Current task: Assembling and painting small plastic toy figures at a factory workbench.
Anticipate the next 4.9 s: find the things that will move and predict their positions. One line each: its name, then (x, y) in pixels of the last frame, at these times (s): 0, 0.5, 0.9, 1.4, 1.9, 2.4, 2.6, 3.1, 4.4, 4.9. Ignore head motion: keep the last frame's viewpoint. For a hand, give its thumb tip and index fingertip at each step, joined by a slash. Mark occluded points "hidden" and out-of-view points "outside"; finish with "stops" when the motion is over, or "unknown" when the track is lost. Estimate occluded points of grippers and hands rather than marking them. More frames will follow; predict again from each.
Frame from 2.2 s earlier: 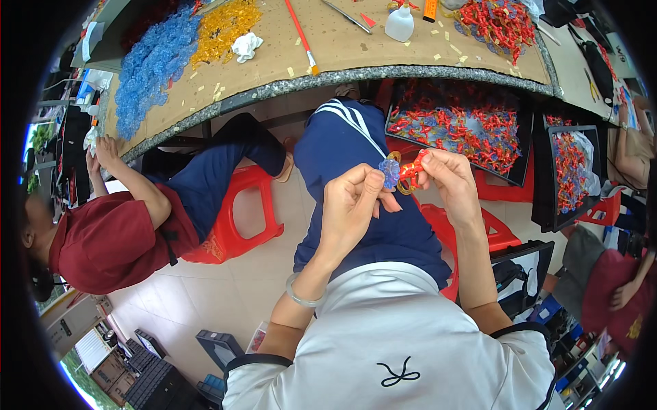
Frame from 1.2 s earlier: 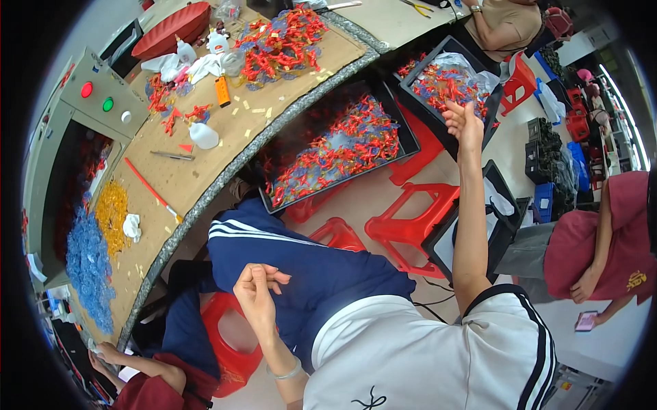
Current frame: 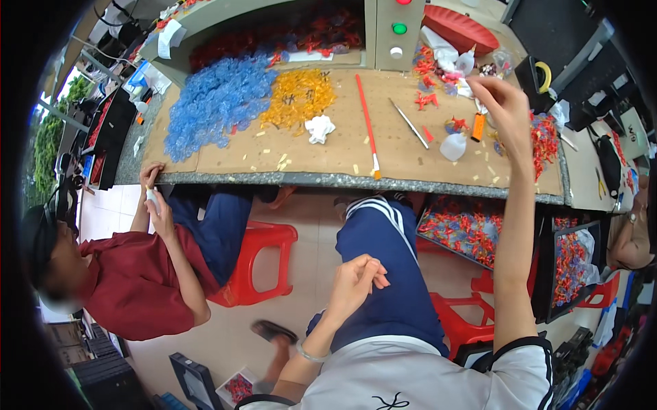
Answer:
red toy figure with yellow rings and blue base: hidden hidden (484, 229) (435, 278) (346, 264) (372, 262) (374, 266) (380, 269) (381, 262) (388, 266)
red-handled paintbrush: (366, 123) (366, 123) (366, 123) (366, 123) (371, 123) (469, 265) (482, 259) (475, 298) (519, 233) (475, 267)
left hand: (375, 260)/(382, 273) (396, 263)/(400, 278) (409, 272)/(410, 285) (429, 282)/(431, 260) (349, 271)/(353, 254) (377, 270)/(373, 259) (382, 272)/(374, 267) (385, 276)/(376, 275) (382, 269)/(393, 256) (382, 268)/(402, 265)
right hand: (474, 91)/(470, 90) (495, 234)/(502, 227) (478, 229)/(484, 227) (437, 271)/(435, 270) (375, 137)/(385, 135) (420, 264)/(425, 254) (418, 272)/(420, 264) (408, 286)/(415, 281) (496, 222)/(501, 220) (451, 242)/(444, 227)

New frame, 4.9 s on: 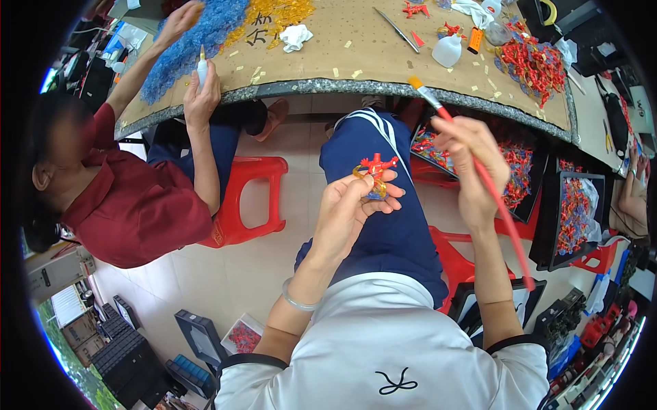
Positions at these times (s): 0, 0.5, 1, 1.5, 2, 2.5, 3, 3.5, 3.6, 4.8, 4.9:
red toy figure with yellow rings and blue base: (375, 174) (389, 185) hidden hidden hidden hidden hidden hidden hidden hidden hidden
red-handled paintbrush: (480, 172) (455, 185) (487, 199) (514, 216) (524, 230) (509, 206) (456, 37) (458, 49) (465, 53) stops
left hand: (367, 176)/(391, 175) (384, 183)/(405, 189) (296, 77)/(308, 80) (356, 81)/(351, 52) unknown
right hand: (449, 142)/(439, 123) (413, 171)/(416, 161) (453, 177)/(454, 165) (496, 188)/(496, 181) (509, 188)/(509, 181) (507, 172)/(504, 166) (467, 60)/(478, 58) (484, 88)/(500, 106) (454, 143)/(467, 158) (419, 233)/(433, 220) (410, 244)/(428, 234)

